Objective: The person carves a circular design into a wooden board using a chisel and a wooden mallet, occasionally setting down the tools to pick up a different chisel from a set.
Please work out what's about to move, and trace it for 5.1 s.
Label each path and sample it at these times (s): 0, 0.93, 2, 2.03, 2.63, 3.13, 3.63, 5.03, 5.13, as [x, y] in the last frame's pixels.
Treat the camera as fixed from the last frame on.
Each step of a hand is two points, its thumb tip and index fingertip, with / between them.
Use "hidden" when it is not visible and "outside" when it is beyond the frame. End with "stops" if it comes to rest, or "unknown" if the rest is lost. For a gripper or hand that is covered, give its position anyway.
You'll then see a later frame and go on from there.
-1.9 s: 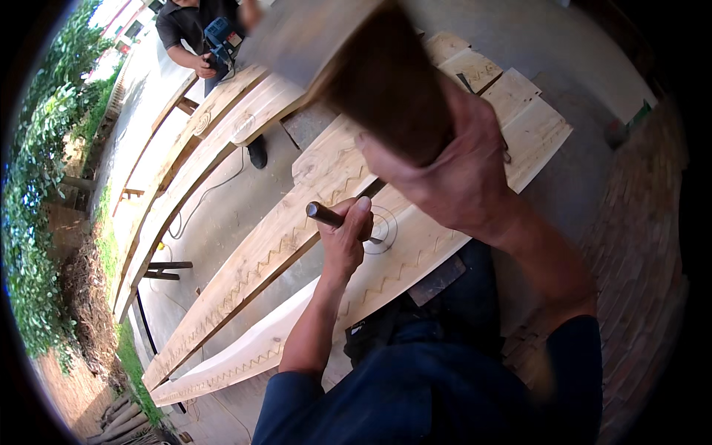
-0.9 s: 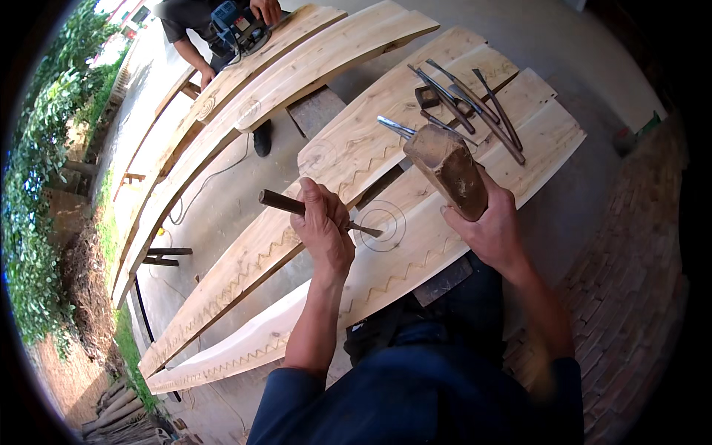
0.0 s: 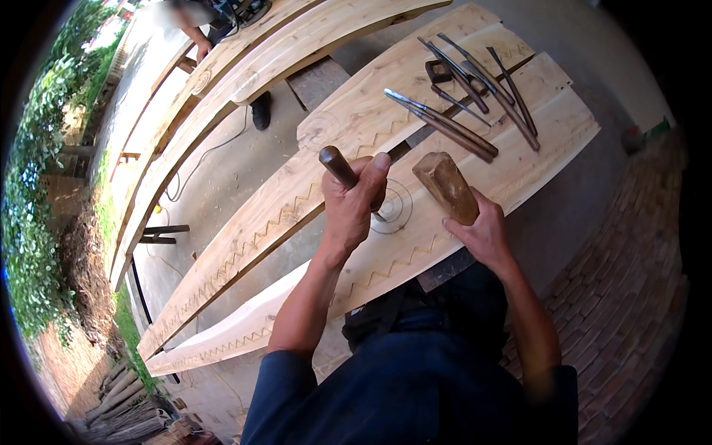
wooden mallet: [453, 194] [445, 183] [367, 82] [383, 14] [507, 243] [497, 251] [498, 251] [460, 212] [452, 214]
wide-tipped chisel with dark wooden handle: [356, 187] [360, 198] [349, 213] [354, 212] [324, 109] [407, 33] [410, 28] [299, 223] [304, 229]
left hand: [378, 156]/[371, 192] [389, 173]/[377, 205] [377, 187]/[369, 216] [380, 188]/[372, 216] [279, 77]/[318, 104] [421, 9]/[419, 36] [431, 10]/[420, 35] [271, 198]/[304, 228] [271, 207]/[305, 235]
right hand: [448, 219]/[456, 195] [437, 205]/[451, 174] [383, 104]/[406, 56] [377, 111]/[420, 39] [491, 250]/[492, 251] [483, 258]/[482, 263] [482, 262]/[482, 265] [445, 236]/[454, 226] [442, 238]/[452, 224]

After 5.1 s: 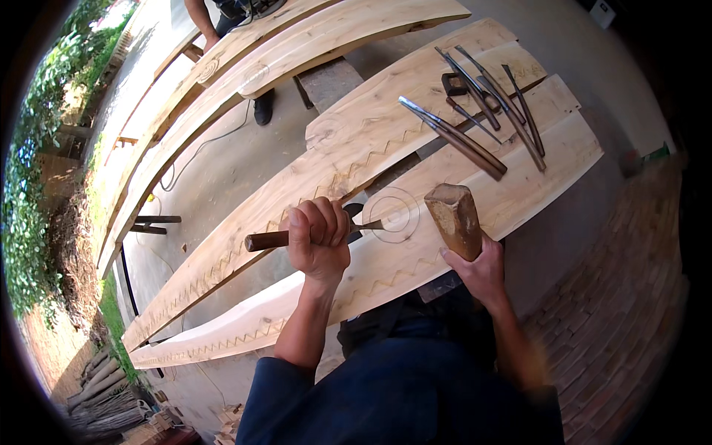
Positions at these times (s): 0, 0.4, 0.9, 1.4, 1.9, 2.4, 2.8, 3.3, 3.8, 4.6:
wooden mallet: [458, 228] [461, 225] [463, 223] [459, 223] [455, 158] [312, 126] [379, 179] [369, 133] outside [487, 179]
wide-tipped chisel with dark wooden handle: [315, 234] [339, 203] [390, 191] [380, 204] [363, 199] [338, 218] [339, 220] [341, 224] [343, 224] [301, 231]
left hand: [284, 209]/[314, 239] [353, 180]/[356, 210] [427, 179]/[402, 207] [416, 188]/[392, 217] [391, 181]/[382, 213] [361, 204]/[367, 205] [355, 200]/[361, 187] [353, 190]/[364, 216] [356, 196]/[366, 215] [270, 199]/[296, 234]
right hand: [447, 251]/[457, 237] [448, 251]/[458, 237] [449, 249]/[461, 240] [448, 250]/[456, 237] [441, 196]/[453, 158] [344, 162]/[343, 92] [345, 176]/[314, 155] [340, 124]/[333, 107] [335, 131]/[346, 43] [469, 194]/[474, 185]

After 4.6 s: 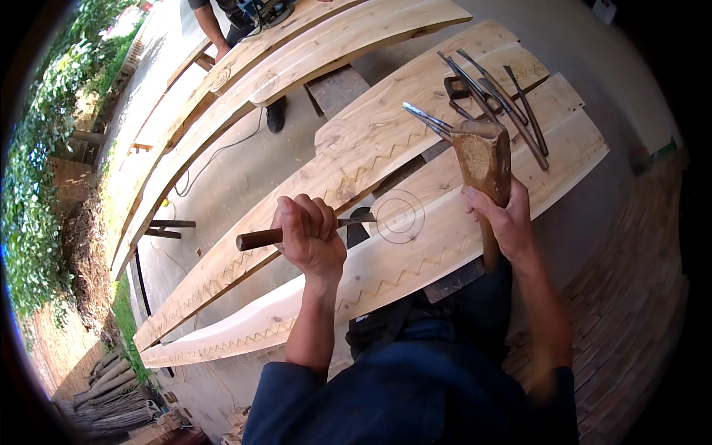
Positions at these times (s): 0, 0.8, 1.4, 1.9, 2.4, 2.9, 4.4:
wooden mallet: [486, 178] [466, 203] [464, 202] [446, 181] [318, 134] [263, 73] [468, 196]
wide-tipped chisel with dark wooden handle: [306, 230] [318, 225] [337, 187] [327, 201] [336, 203] [333, 201] [313, 209]
left hand: [277, 200]/[302, 234] [307, 197]/[320, 229] [353, 150]/[346, 189] [333, 161]/[332, 201] [343, 166]/[345, 199] [344, 167]/[345, 198] [289, 175]/[310, 210]
right hand: [468, 193]/[474, 185] [452, 211]/[458, 209] [451, 213]/[457, 211] [441, 201]/[450, 181] [308, 122]/[288, 109] [297, 45]/[292, 43] [454, 211]/[463, 208]

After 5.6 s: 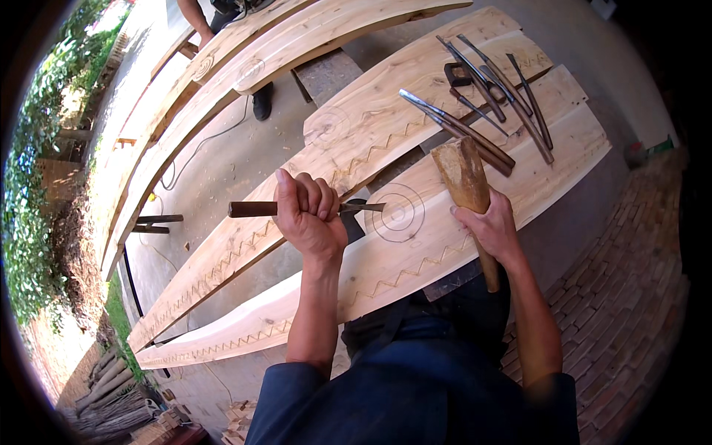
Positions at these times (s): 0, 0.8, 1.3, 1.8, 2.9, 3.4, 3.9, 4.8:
wooden mallet: [469, 189] [394, 40] [463, 60] [369, 80] [454, 214] [454, 223] stops
wide-tipped chisel with dark wooden handle: [307, 208] [335, 177] [351, 165] [349, 173] [270, 247] [414, 285] [287, 249] [299, 230]
left hand: [276, 170]/[299, 208] [346, 128]/[343, 173] [371, 123]/[366, 161] [367, 130]/[365, 168] [238, 217]/[268, 245] [465, 327]/[437, 296] [243, 241]/[292, 244] [252, 215]/[296, 228]
right hand: [457, 210]/[463, 202] [407, 77]/[415, 27] outside [402, 51]/[370, 24] [447, 233]/[466, 191] [441, 256]/[436, 256] [450, 243]/[466, 198] [453, 239]/[466, 196]

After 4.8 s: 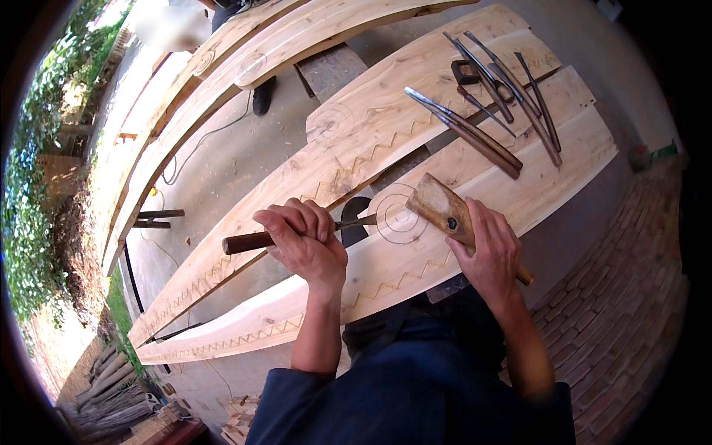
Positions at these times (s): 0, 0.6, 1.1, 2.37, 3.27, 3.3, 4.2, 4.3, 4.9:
wooden mallet: [456, 222] [484, 143] [300, 165] [478, 190] [498, 205] [497, 205] [637, 359] [570, 399] [608, 384]
wide-tipped chisel with dark wooden handle: [300, 233] [317, 218] [315, 223] [342, 229] [391, 193] [394, 191] [433, 265] [428, 266] [438, 270]
left hand: [251, 216]/[297, 230] [296, 180]/[323, 211] [331, 195]/[325, 195] [330, 202]/[343, 229] [413, 167]/[401, 203] [418, 166]/[403, 202] [462, 246]/[424, 265] [458, 251]/[422, 270] [461, 251]/[432, 271]
right hand: [457, 241]/[473, 198] [464, 191]/[452, 140] [319, 154]/[238, 80] [476, 212]/[493, 178] [484, 224]/[503, 198] [484, 224]/[503, 198] [615, 323]/[645, 275] [570, 330]/[609, 300] [555, 309]/[609, 270]

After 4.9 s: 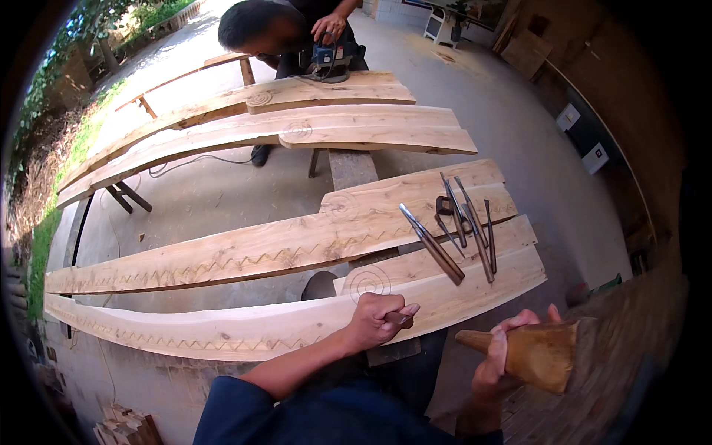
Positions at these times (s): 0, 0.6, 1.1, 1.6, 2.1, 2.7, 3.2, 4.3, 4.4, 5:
wooden mallet: [525, 352] [407, 288] [402, 299] [407, 299] [400, 310] [423, 310] [424, 301] [423, 299] [423, 298] [431, 278]
wide-tipped chisel with dark wooden handle: [395, 318] [432, 323] [449, 342] [477, 306] [500, 258] hidden hidden [494, 251] stops
slender chisel with dark wooden handle: [474, 211] [474, 211] [474, 211] [474, 211] [474, 211] [474, 211] [465, 203] [474, 178] [474, 182] [370, 273]
left hand: [414, 308]/[390, 319] [466, 357]/[459, 328] [455, 378]/[472, 369] [445, 359]/[457, 335] [428, 341]/[416, 327] [444, 344]/[429, 332] [450, 326]/[438, 319] [450, 323]/[442, 315] [449, 320]/[449, 309] [372, 281]/[371, 271]
right hand: [479, 327]/[511, 301] [398, 311]/[421, 281] [468, 324]/[446, 331] [481, 290]/[478, 292] [499, 250]/[503, 253] [484, 222]/[486, 225] [475, 215]/[477, 213] [473, 176]/[471, 176] [472, 181]/[473, 183] [439, 295]/[447, 273]

